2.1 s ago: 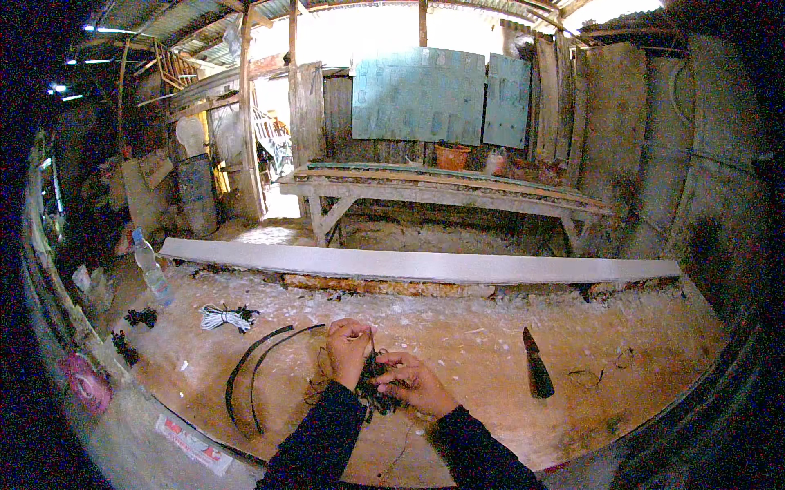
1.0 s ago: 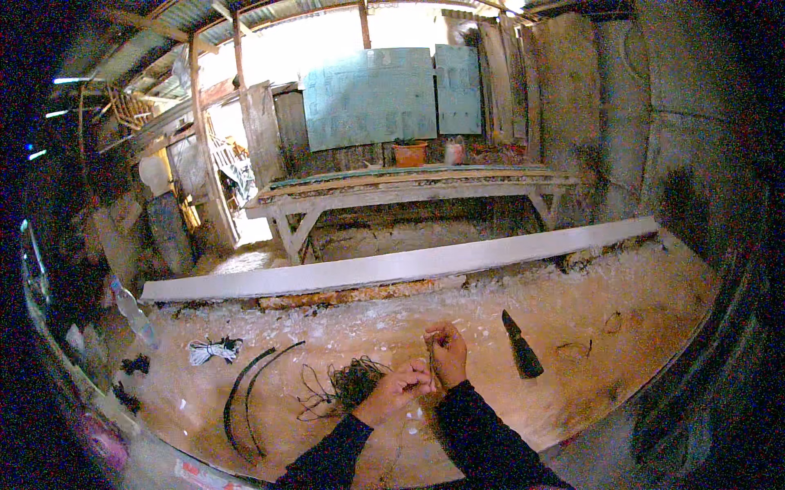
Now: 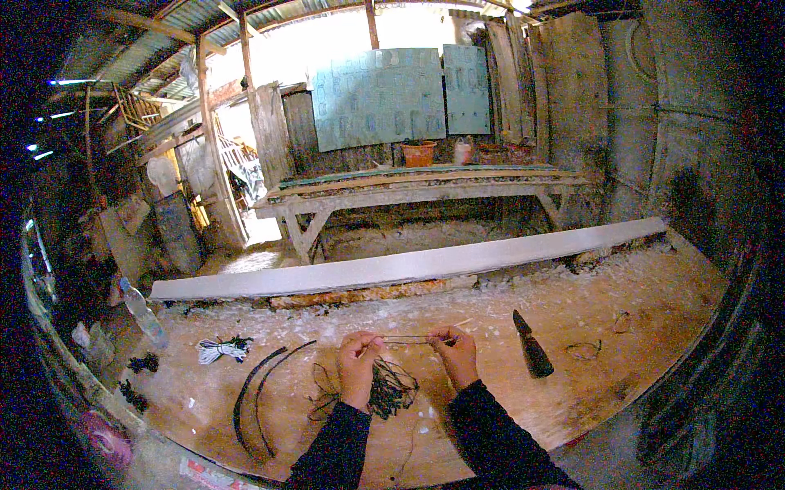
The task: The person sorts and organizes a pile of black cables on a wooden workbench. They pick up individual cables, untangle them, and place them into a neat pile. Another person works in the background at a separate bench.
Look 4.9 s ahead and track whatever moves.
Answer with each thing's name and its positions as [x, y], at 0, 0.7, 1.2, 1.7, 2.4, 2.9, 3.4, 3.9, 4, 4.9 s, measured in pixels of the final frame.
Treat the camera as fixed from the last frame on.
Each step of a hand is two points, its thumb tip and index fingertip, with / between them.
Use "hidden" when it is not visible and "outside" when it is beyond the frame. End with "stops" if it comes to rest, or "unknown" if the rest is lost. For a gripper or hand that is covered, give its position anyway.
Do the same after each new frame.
thin black cord: [406, 339] [375, 348] [364, 359] [376, 347] [401, 367] hidden hidden hidden hidden hidden
wide black plastic strip: [243, 387] [243, 387] [243, 387] [243, 387] [247, 386] [361, 345] [415, 364] [421, 357] stops
left hand: [380, 341]/[378, 343] [346, 330]/[346, 336] [347, 335]/[344, 334] [348, 331]/[340, 324] [250, 383]/[244, 386] [366, 338]/[367, 344] [414, 352]/[418, 357] [421, 359]/[426, 361] stops
right hand: [430, 338]/[432, 338] [400, 363]/[402, 363] [380, 389]/[386, 390] [401, 369]/[405, 371] [399, 364]/[409, 364] [407, 352]/[403, 354] [421, 365]/[424, 363] [432, 358]/[433, 364] stops

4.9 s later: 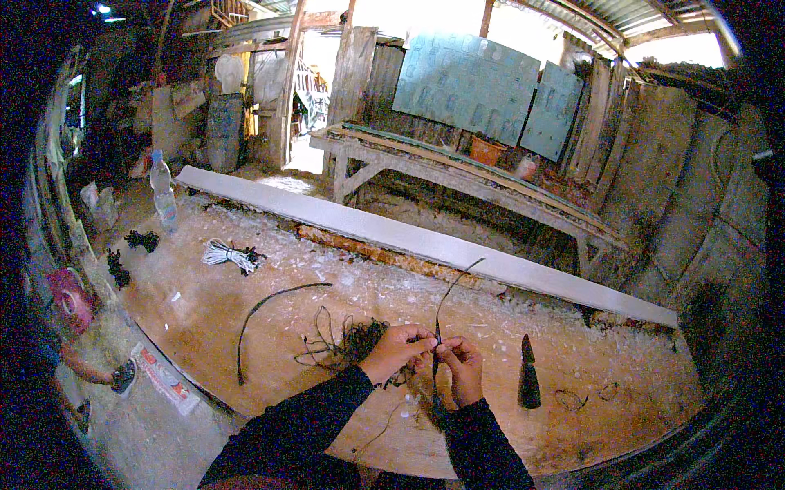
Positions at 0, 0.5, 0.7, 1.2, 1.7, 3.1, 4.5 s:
wide black plastic strip: [438, 342] [439, 340] [438, 341] [439, 345] [437, 350] [441, 366] [437, 379]
right hand: [439, 348]/[442, 347] [448, 345]/[448, 347] [447, 344]/[447, 347] [453, 340]/[452, 347] [453, 339]/[448, 344] [450, 344]/[451, 353] [449, 347]/[449, 353]

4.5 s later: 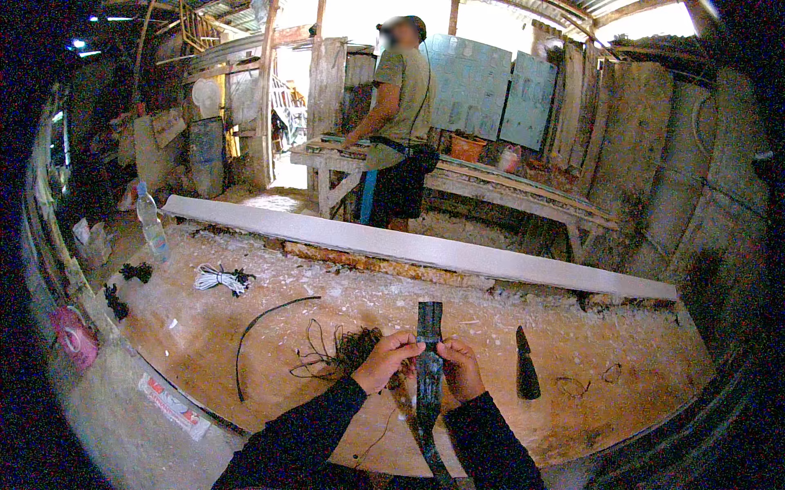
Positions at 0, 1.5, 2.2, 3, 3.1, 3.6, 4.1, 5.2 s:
wide black plastic strip: [428, 380] [414, 347] [462, 337] [430, 354] [430, 356] [421, 351] [426, 352] [429, 349]
left hand: [423, 344]/[420, 352] [413, 329]/[410, 337] [409, 331]/[413, 339] [419, 343]/[418, 348] [419, 342]/[417, 346] [416, 338]/[413, 340] [427, 348]/[417, 350] [431, 353]/[426, 357]
right hand: [440, 346]/[440, 353] [421, 363]/[424, 363] [470, 333]/[471, 337] [444, 343]/[447, 349] [444, 342]/[447, 350] [426, 353]/[437, 362] [440, 345]/[442, 350] [441, 346]/[446, 355]

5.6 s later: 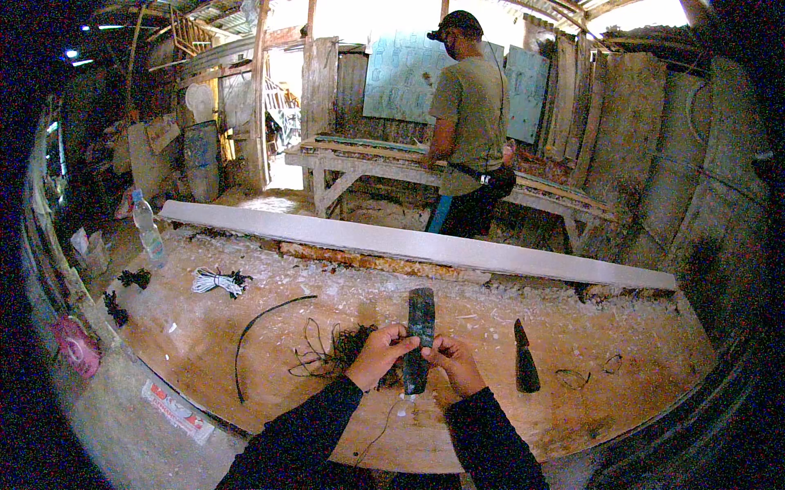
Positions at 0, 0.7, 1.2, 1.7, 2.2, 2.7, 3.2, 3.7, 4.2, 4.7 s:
wide black plastic strip: [418, 343] [434, 354] [415, 366] [417, 357] [414, 351] [414, 351] [416, 348] [413, 354] [414, 359] [189, 336]
left hand: [418, 339]/[408, 348] [430, 361]/[416, 361] [417, 338]/[417, 338] [417, 345]/[417, 341] [422, 350]/[420, 347] [421, 348]/[416, 347] [421, 351]/[418, 345] [422, 348]/[421, 347] [413, 341]/[416, 338] [162, 299]/[181, 303]
right hand: [422, 353]/[430, 359] [441, 337]/[438, 336] [413, 366]/[410, 358] [428, 344]/[427, 344] [431, 345]/[428, 349] [429, 346]/[429, 349] [425, 351]/[432, 353] [426, 350]/[429, 354] [428, 350]/[430, 354] [434, 345]/[440, 347]

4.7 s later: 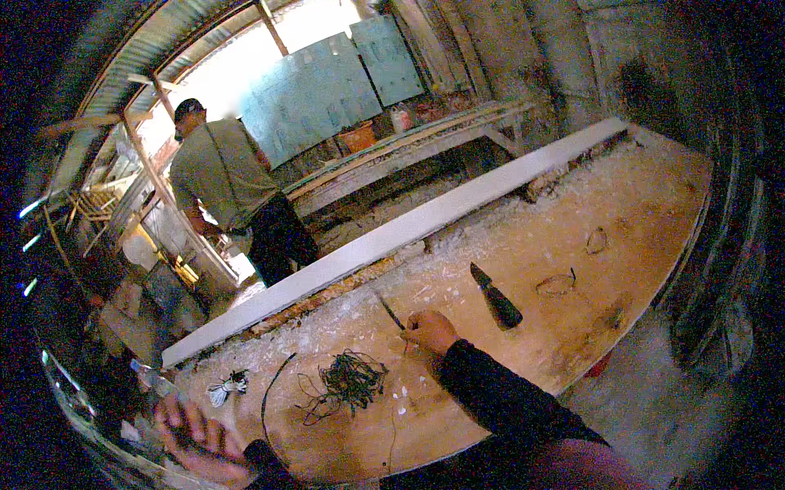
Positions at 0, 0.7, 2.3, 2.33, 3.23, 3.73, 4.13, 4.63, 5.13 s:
wide black plastic strip: [184, 431] [377, 356] [374, 356] [374, 356] [264, 375] [379, 352] stops
narrow black plastic strip: [404, 328] [386, 361] stops
narrow black plastic strip: hidden hidden hidden hidden [408, 341] [393, 365] stops
left hand: [157, 417]/[168, 414] [386, 348]/[379, 340] [374, 350]/[378, 349] [374, 351]/[378, 349] [255, 357]/[259, 353] [377, 348]/[377, 345] [378, 350]/[377, 347] [378, 351]/[377, 351] [382, 352]/[382, 352]
right hand: [404, 336]/[415, 333] [381, 340]/[389, 349] [383, 353]/[386, 349] [383, 353]/[386, 350] [410, 336]/[416, 332] [382, 347]/[387, 350] [385, 346]/[385, 349] [386, 351]/[388, 348] [385, 352]/[393, 348]

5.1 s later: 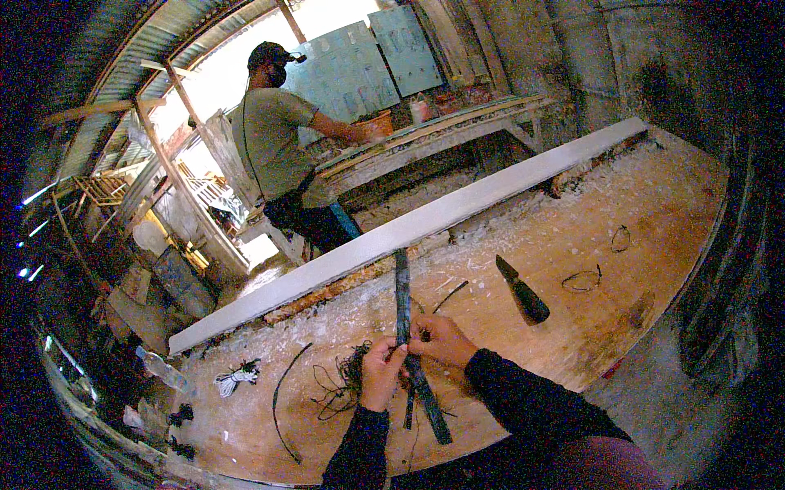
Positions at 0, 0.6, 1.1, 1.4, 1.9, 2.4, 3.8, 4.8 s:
wide black plastic strip: [406, 348] [405, 347] [334, 356] [199, 397] [396, 344] [407, 345] [408, 342] [422, 336]
narrow black plastic strip: hidden hidden [419, 323] [436, 316] [439, 329] [436, 350] stops
left hand: [405, 345]/[405, 345] [396, 344]/[400, 343] [273, 353]/[280, 349] [178, 386]/[179, 382] [389, 342]/[392, 344] [407, 345]/[407, 340] [406, 346]/[405, 346] [418, 352]/[417, 353]
right hand: [409, 345]/[417, 342] [409, 342]/[411, 344] [427, 320]/[440, 324] [434, 321]/[442, 320] [428, 322]/[434, 323] [409, 338]/[409, 338] [410, 336]/[416, 337] [454, 275]/[447, 271]

